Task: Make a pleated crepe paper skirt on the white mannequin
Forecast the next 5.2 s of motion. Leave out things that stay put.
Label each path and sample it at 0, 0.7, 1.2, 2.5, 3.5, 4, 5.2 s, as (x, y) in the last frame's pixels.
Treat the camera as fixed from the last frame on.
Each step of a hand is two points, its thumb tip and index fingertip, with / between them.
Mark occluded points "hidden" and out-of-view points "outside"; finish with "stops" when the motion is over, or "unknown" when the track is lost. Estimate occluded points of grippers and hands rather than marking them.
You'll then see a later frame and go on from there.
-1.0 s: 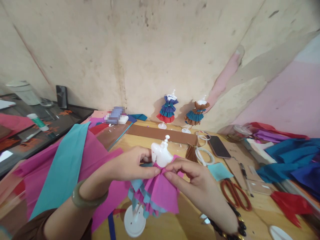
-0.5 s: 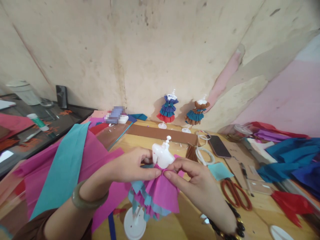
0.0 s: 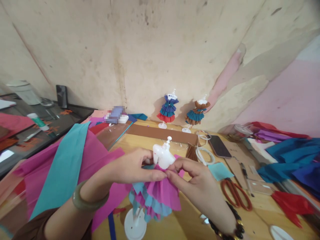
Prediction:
white mannequin with tiered pink and blue skirt: (153, 184) (151, 174) (149, 174) (158, 185) (161, 174) (160, 170) (151, 168)
pleated pink crepe paper strip: (166, 189) (162, 171) (159, 167) (165, 199) (166, 182) stops
left hand: (167, 175)/(169, 174) (165, 155)/(155, 165) (162, 153)/(147, 162) (170, 183)/(170, 179) (168, 164)/(173, 150) (166, 164)/(168, 144) (161, 157)/(163, 139)
right hand: (167, 171)/(169, 179) (170, 179)/(162, 172) (162, 183)/(152, 181) (169, 176)/(167, 150) (178, 159)/(179, 143) (175, 159)/(176, 143) (170, 165)/(161, 165)

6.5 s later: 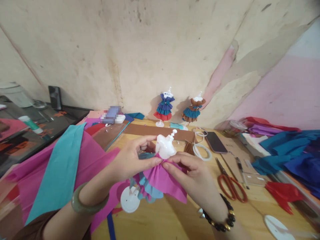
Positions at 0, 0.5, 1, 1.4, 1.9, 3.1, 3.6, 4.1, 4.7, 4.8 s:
white mannequin with tiered pink and blue skirt: (153, 168) (153, 169) (153, 171) (150, 168) (157, 159) (157, 168) (154, 172) (152, 170) (156, 174) (155, 176)
pleated pink crepe paper strip: (166, 178) (166, 180) (166, 180) (167, 176) (167, 172) (167, 178) (168, 179) (160, 164) (164, 176) (164, 177)
left hand: (163, 159)/(164, 139) (166, 164)/(164, 140) (162, 158)/(164, 142) (158, 153)/(160, 135) (161, 152)/(163, 133) (161, 157)/(165, 136) (161, 161)/(166, 138) (160, 154)/(159, 135) (164, 160)/(167, 136) (164, 161)/(167, 136)
right hand: (164, 164)/(163, 169) (166, 163)/(165, 171) (166, 163)/(162, 168) (166, 163)/(163, 165) (168, 157)/(164, 159) (168, 164)/(162, 166) (167, 164)/(167, 167) (156, 180)/(152, 178) (171, 158)/(171, 156) (170, 160)/(169, 158)

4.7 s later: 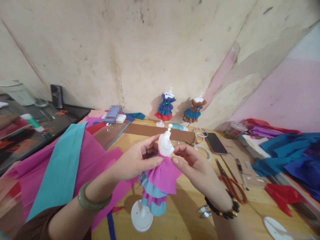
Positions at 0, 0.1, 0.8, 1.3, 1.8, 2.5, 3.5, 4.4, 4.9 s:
pleated pink crepe paper strip: (165, 175) (165, 176) (165, 178) (167, 179) (168, 179) (169, 179) (168, 178) (167, 179) (166, 182)
left hand: (165, 159)/(168, 135) (165, 160)/(168, 136) (163, 160)/(169, 137) (164, 161)/(169, 137) (165, 161)/(168, 136) (167, 161)/(166, 135) (171, 162)/(169, 138) (166, 159)/(169, 149) (168, 166)/(172, 158)
right hand: (172, 157)/(172, 155) (171, 160)/(170, 157) (168, 167)/(170, 169) (168, 166)/(166, 172) (166, 169)/(161, 168) (168, 162)/(168, 165) (167, 162)/(168, 166) (169, 162)/(167, 166) (168, 164)/(165, 167)

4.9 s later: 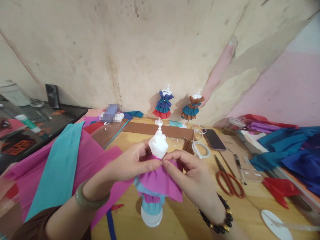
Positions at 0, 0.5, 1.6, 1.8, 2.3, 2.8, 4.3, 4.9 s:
white mannequin with tiered pink and blue skirt: (155, 175) (156, 172) (157, 169) (158, 171) (159, 173) (158, 173) (150, 170) (150, 171)
pleated pink crepe paper strip: (162, 179) (163, 176) (165, 174) (165, 174) (166, 175) (165, 176) (156, 158) (156, 163)
left hand: (165, 164)/(169, 155) (163, 159)/(170, 146) (163, 159)/(164, 134) (163, 159)/(165, 137) (164, 157)/(167, 139) (166, 162)/(163, 133) (157, 144)/(155, 134) (159, 147)/(156, 132)
right hand: (165, 162)/(162, 164) (164, 161)/(164, 162) (166, 159)/(165, 164) (166, 157)/(166, 163) (167, 157)/(167, 163) (168, 159)/(168, 164) (164, 175)/(154, 171) (165, 168)/(156, 160)

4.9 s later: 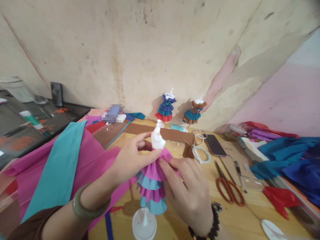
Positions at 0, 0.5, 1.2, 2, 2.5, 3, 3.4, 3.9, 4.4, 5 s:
white mannequin with tiered pink and blue skirt: (153, 174) (152, 173) (154, 182) (156, 175) (156, 174) (157, 174) (157, 173) (156, 173) (158, 174) (159, 177)
pleated pink crepe paper strip: (159, 165) (158, 164) (158, 182) (164, 177) (163, 178) (167, 179) stops
left hand: (162, 150)/(160, 135) (161, 149)/(159, 134) (163, 164)/(157, 129) (165, 165)/(159, 133) (166, 163)/(173, 151) (164, 163)/(171, 143) (165, 164)/(171, 141) (166, 163)/(172, 141) (167, 163)/(169, 141) (172, 165)/(172, 150)
right hand: (168, 171)/(159, 163) (168, 171)/(160, 167) (165, 166)/(166, 150) (164, 166)/(164, 169) (163, 169)/(163, 172) (168, 169)/(165, 172) (169, 165)/(167, 169) (169, 166)/(167, 171) (170, 161)/(171, 170) (171, 162)/(170, 168)

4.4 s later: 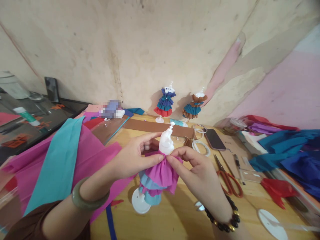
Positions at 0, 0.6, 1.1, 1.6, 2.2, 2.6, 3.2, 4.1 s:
left hand: (167, 158)/(168, 135) (171, 159)/(171, 144) (165, 154)/(166, 145) (162, 155)/(167, 140) (163, 157)/(169, 141) (163, 162)/(168, 137) (164, 163)/(172, 143) (165, 165)/(172, 139)
right hand: (169, 156)/(170, 164) (170, 156)/(169, 163) (168, 160)/(168, 163) (170, 163)/(168, 167) (170, 162)/(167, 163) (167, 162)/(167, 161) (168, 165)/(169, 163) (169, 170)/(164, 173)

